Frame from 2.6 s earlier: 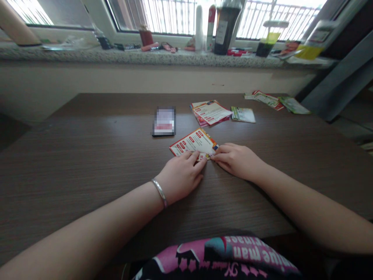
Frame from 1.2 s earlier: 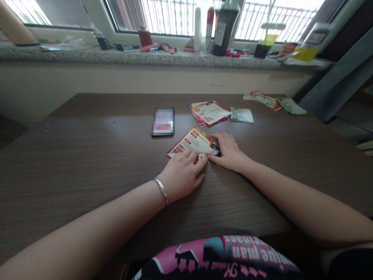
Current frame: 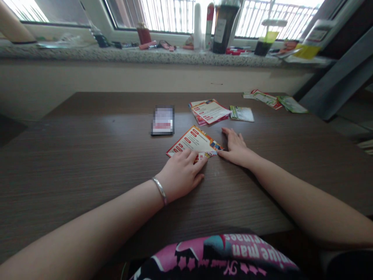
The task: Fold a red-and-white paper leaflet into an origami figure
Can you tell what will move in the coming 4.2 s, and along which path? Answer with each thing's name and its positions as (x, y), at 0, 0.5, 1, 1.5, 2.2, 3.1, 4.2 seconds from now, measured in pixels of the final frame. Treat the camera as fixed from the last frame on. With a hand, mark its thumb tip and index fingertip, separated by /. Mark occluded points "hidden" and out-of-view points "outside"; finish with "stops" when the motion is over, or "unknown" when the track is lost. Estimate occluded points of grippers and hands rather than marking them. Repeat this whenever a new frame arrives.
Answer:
left hand: (204, 175)/(207, 159) (203, 175)/(206, 159) (203, 175)/(206, 159) (201, 173)/(205, 159) (204, 168)/(208, 158) (189, 168)/(199, 163) (174, 167)/(188, 171)
right hand: (216, 151)/(221, 130) (221, 149)/(225, 128) (228, 149)/(226, 129) (215, 159)/(211, 160) stops

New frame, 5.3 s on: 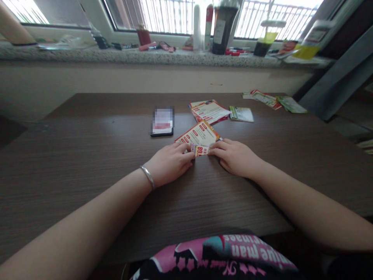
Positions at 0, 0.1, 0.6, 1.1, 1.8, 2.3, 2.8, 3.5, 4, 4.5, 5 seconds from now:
red-and-white paper leaflet: (199, 138) (199, 138) (201, 139) (205, 153) (200, 157) (202, 155) (203, 150) (212, 148) (215, 150) (216, 148) (218, 147)
left hand: (191, 163)/(195, 159) (190, 164)/(194, 159) (191, 163)/(196, 155) (192, 161)/(193, 157) (195, 165)/(195, 158) (195, 169)/(200, 151) (197, 168)/(200, 153) (197, 172)/(203, 158) (197, 174)/(204, 152) (199, 181)/(209, 158) (199, 179)/(210, 160)
right hand: (218, 158)/(209, 154) (222, 155)/(215, 155) (232, 145)/(229, 149) (222, 150)/(212, 146) (218, 160)/(208, 158) (218, 171)/(207, 163) (216, 164)/(208, 161) (217, 160)/(218, 163) (219, 151)/(220, 153) (220, 149)/(221, 150) (223, 147)/(225, 148)

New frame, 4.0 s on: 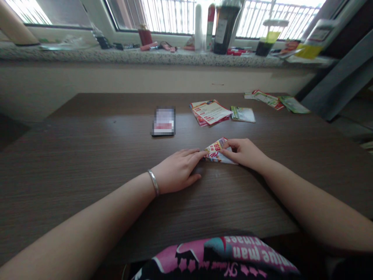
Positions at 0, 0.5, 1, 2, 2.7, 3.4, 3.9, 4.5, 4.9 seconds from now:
red-and-white paper leaflet: (217, 151) (219, 149) (220, 148) (223, 144) (222, 146) stops
left hand: (199, 175)/(206, 153) (202, 182)/(211, 159) (202, 181)/(212, 161) (201, 181)/(214, 163) (201, 180)/(211, 166) (202, 180)/(209, 165) (202, 175)/(208, 166) (195, 174)/(203, 170) (193, 170)/(199, 172)
right hand: (221, 152)/(222, 154) (222, 150)/(223, 151) (225, 148)/(227, 149) (214, 158)/(215, 159) stops

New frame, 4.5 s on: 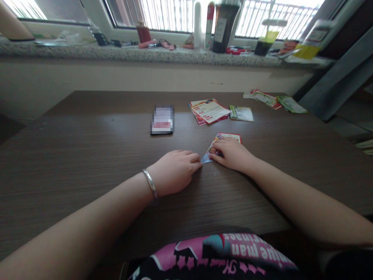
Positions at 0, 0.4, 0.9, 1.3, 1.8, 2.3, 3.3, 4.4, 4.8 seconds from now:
red-and-white paper leaflet: (219, 145) (218, 146) (218, 144) (206, 137) stops
left hand: (192, 173)/(200, 170) (190, 169)/(197, 171) (197, 175)/(208, 165) (198, 174)/(203, 159) (198, 172)/(202, 159) (197, 172)/(203, 159) (195, 171)/(202, 161) stops
right hand: (209, 156)/(213, 156) (209, 157)/(214, 157) (208, 157)/(211, 156) (211, 159)/(203, 154) (210, 159)/(202, 157) (211, 159)/(203, 157) (214, 156)/(205, 156) (225, 141)/(217, 141) (228, 137)/(221, 136)

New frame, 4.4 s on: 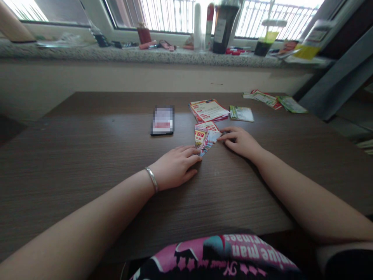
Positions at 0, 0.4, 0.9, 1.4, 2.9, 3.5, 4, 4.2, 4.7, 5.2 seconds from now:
red-and-white paper leaflet: (206, 137) (206, 137) (203, 139) (204, 142) (203, 143) (201, 145) (201, 145) (202, 145) (201, 145) (200, 150)
left hand: (196, 171)/(202, 162) (196, 171)/(202, 162) (202, 179)/(210, 164) (201, 181)/(209, 170) (203, 178)/(209, 170) (200, 177)/(204, 159) (201, 177)/(207, 159) (201, 176)/(207, 158) (197, 170)/(208, 159) (199, 173)/(199, 147)
right hand: (225, 141)/(217, 141) (229, 136)/(222, 135) (211, 156)/(212, 131) (208, 163)/(210, 132) (214, 145)/(216, 135) (207, 155)/(211, 136) (211, 148)/(218, 131) (213, 144)/(221, 129) (217, 140)/(220, 131) (209, 151)/(205, 139)

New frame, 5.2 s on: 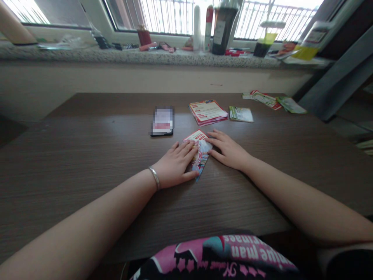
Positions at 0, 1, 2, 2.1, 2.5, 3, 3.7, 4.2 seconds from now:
left hand: (198, 173)/(199, 148) (194, 164)/(194, 146) (192, 157)/(186, 134) (192, 156)/(187, 135) (184, 141)/(187, 135) (186, 156)/(190, 154) (181, 163)/(182, 162) (175, 163)/(179, 163)
right hand: (209, 152)/(204, 140) (221, 137)/(217, 149) (213, 162)/(204, 150) (213, 162)/(204, 151) (213, 162)/(204, 151) (213, 162)/(204, 151) (220, 163)/(212, 157) (222, 159)/(215, 158)

